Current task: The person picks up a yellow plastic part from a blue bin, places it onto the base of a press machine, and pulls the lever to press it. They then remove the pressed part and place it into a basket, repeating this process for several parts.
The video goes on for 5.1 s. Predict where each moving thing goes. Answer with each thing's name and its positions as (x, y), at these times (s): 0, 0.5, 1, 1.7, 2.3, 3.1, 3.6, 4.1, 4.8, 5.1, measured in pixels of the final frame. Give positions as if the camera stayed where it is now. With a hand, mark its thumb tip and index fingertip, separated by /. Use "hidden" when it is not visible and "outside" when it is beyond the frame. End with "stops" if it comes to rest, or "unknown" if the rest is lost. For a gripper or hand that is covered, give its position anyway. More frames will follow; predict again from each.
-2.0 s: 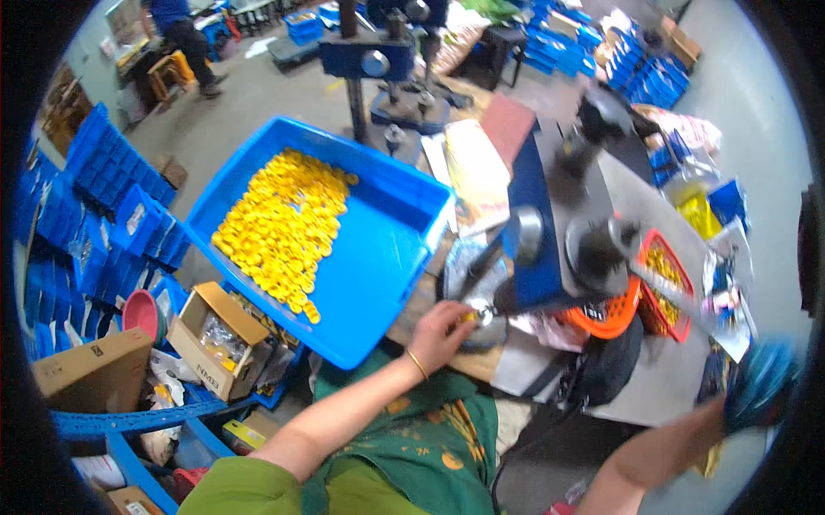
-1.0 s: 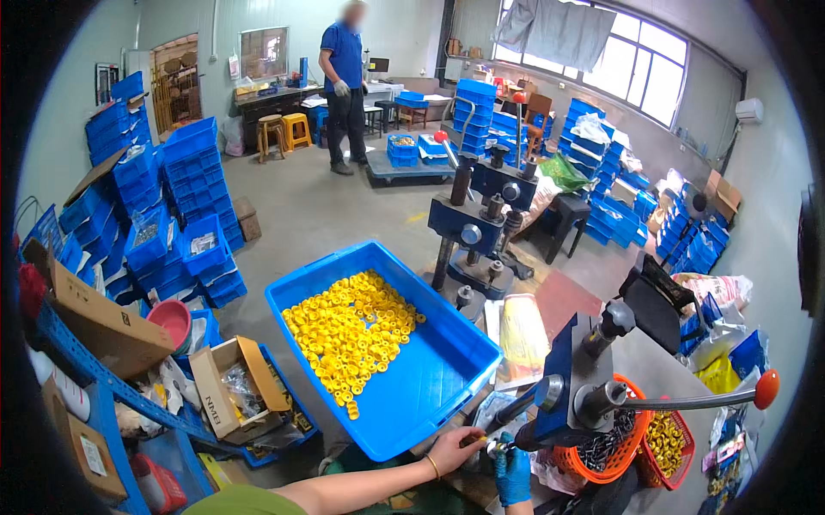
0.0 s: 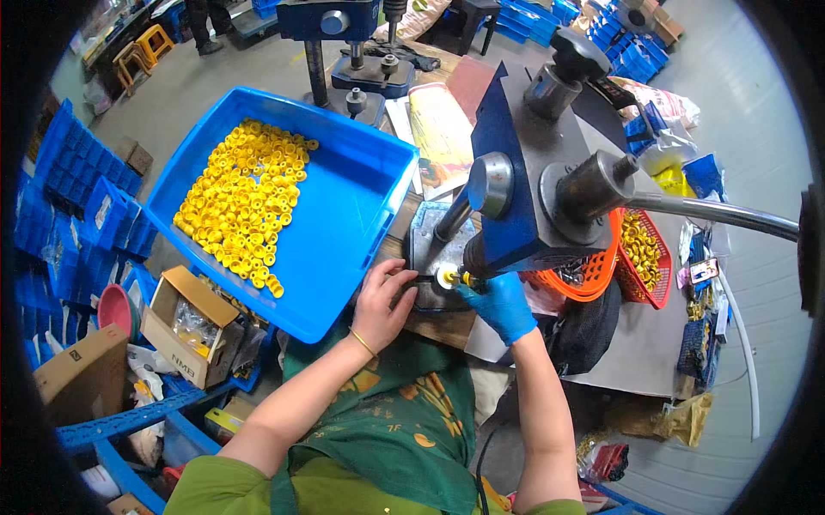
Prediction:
steel press lever with red knob: (728, 215) (728, 215) (714, 251) (726, 217) stops
handful of yellow plastic wheels: hidden hidden hidden hidden hidden hidden (254, 193) (252, 191) (320, 219) (326, 212)
left hand: (413, 292)/(413, 275) (422, 293)/(424, 274) (428, 296)/(443, 270) (420, 295)/(424, 269) (417, 312)/(427, 293) (264, 201)/(243, 173) (274, 181)/(276, 179) (251, 167)/(262, 166) (315, 191)/(331, 191) (315, 185)/(332, 186)
right hand: (462, 287)/(471, 272) (479, 277)/(486, 253) unknown

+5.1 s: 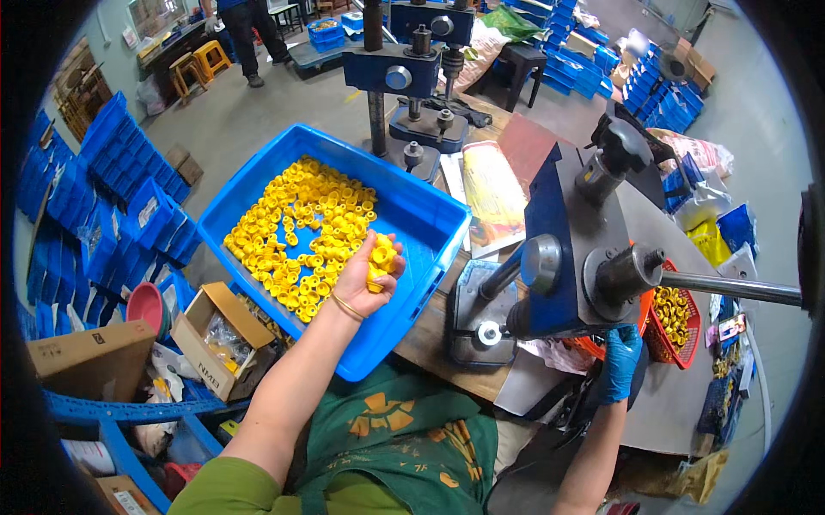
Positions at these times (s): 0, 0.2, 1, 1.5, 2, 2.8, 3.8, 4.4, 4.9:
handful of yellow plastic wheels: (380, 261) (380, 264) (373, 258) (468, 332) (480, 334) (479, 334) (483, 338) (447, 335) (457, 333)
left hand: (372, 234)/(388, 238) (370, 235)/(388, 242) (364, 233)/(382, 238) (485, 338)/(482, 330) (490, 342)/(486, 329) (490, 338)/(491, 324) (491, 342)/(498, 325) (458, 318)/(461, 311) (471, 323)/(475, 316)
right hand: (607, 325)/(612, 311) (596, 329)/(603, 313) (577, 344)/(582, 332) (568, 348)/(571, 336) (556, 353)/(560, 339) (525, 349)/(528, 350) (523, 336)/(524, 332) (494, 339)/(496, 326) (745, 342)/(753, 327)

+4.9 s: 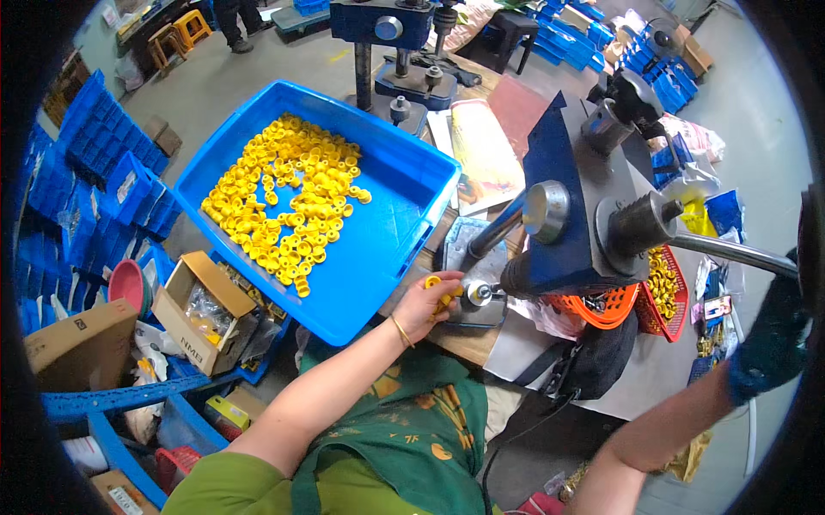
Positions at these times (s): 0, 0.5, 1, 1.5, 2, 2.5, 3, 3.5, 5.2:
steel press lever with red knob: (740, 255) (648, 336) (738, 252) (738, 252) (738, 252) (738, 252) (702, 310) (695, 247) (746, 246)
handful of yellow plastic wheels: (442, 295) (435, 299) (431, 286) (470, 297) (438, 290) (441, 295) stops
left hand: (457, 285)/(461, 277) (454, 289)/(460, 284) (454, 289)/(456, 285) (478, 300)/(477, 292) (457, 281)/(461, 278) (452, 281)/(457, 281) (453, 281)/(462, 280) (453, 277)/(460, 276) (445, 270)/(462, 277)
right hand: (734, 319)/(742, 305) (654, 373)/(661, 322) (472, 300)/(477, 284) (515, 305)/(529, 293) (480, 302)/(487, 289) (471, 298)/(478, 287) (708, 415)/(729, 354) (686, 325)/(682, 286) (572, 279)/(577, 273)

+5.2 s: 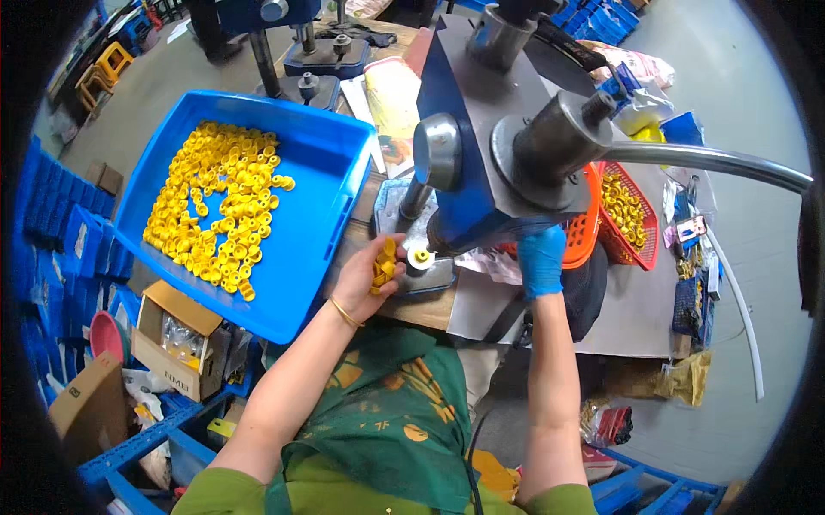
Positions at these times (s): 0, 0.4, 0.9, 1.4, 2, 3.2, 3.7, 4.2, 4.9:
steel press lever with red knob: (715, 160) (715, 160) (715, 160) (677, 229) (693, 147) (693, 147) (605, 293) (701, 144) (701, 144)
left hand: (378, 237)/(400, 240) (381, 241)/(395, 245) (376, 244)/(391, 244) (385, 248)/(395, 247) (393, 251)/(395, 245) (400, 251)/(402, 246) (406, 248)/(410, 246) (397, 245)/(400, 245) (417, 271)/(398, 265)
right hand: (522, 219)/(526, 212) (482, 250)/(487, 242) (424, 261)/(427, 249) (774, 344)/(784, 232) (485, 256)/(490, 255) (455, 257)/(457, 240) (626, 348)/(640, 296) (474, 249)/(478, 242) (582, 204)/(581, 191)

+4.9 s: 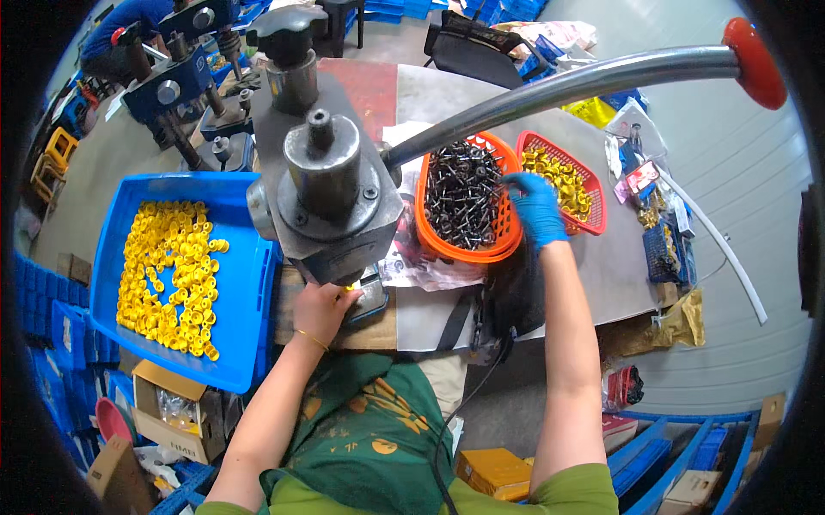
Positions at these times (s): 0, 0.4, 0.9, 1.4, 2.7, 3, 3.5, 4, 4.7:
steel press lever with red knob: (586, 81) (586, 81) (586, 81) (588, 129) (592, 97) (592, 97) (592, 97) (592, 97) (624, 98)
handful of yellow plastic wheels: (323, 299) (322, 298) (311, 310) (319, 305) (327, 280) (346, 302) (342, 287) (330, 284) (315, 295)
yellow wheel with metal axle: (349, 288) (348, 285) (348, 285) (348, 285) (393, 275) (402, 273) (380, 282) (375, 283) (355, 280)
left hand: (357, 298)/(341, 297) (324, 277)/(327, 273) (307, 288)/(318, 278) (315, 289)/(322, 278) (343, 275)/(337, 269) (361, 298)/(354, 286) (358, 290)/(350, 276) (352, 283)/(344, 273) (334, 290)/(329, 283)
right hand: (512, 191)/(508, 177) (480, 192)/(481, 184) (364, 285)/(360, 274) unknown

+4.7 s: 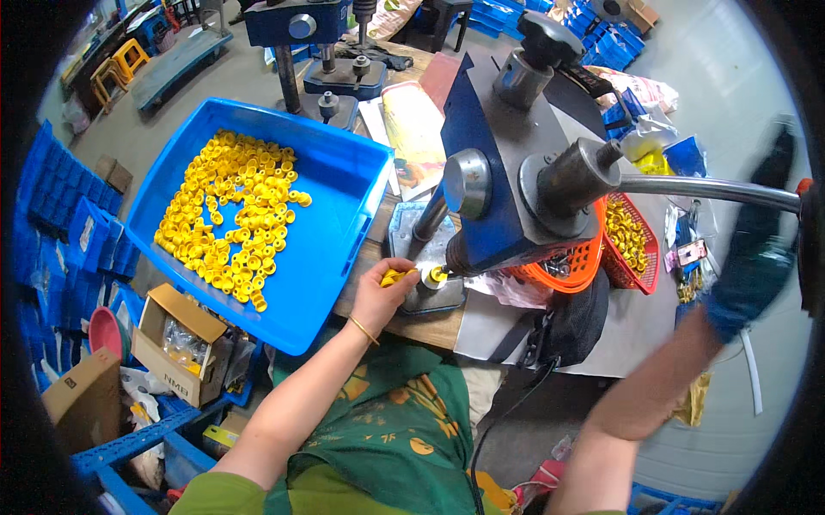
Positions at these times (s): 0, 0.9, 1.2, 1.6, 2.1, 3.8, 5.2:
handful of yellow plastic wheels: (393, 277) (388, 272) (410, 283) (389, 280) (388, 282) (393, 284) (386, 293)
yellow wheel with metal axle: (438, 274) (438, 278) (590, 224) hidden hidden hidden hidden
left hand: (415, 277)/(411, 269) (411, 273)/(409, 265) (425, 286)/(420, 271) (409, 272)/(405, 265) (400, 266)/(405, 255) (396, 260)/(404, 260) (413, 271)/(420, 260)
right hand: (753, 220)/(753, 173) (432, 283)/(438, 266) (578, 222)/(584, 217) (546, 202)/(547, 199) (511, 255)/(514, 249) (642, 249)/(628, 218) (487, 272)/(491, 255)

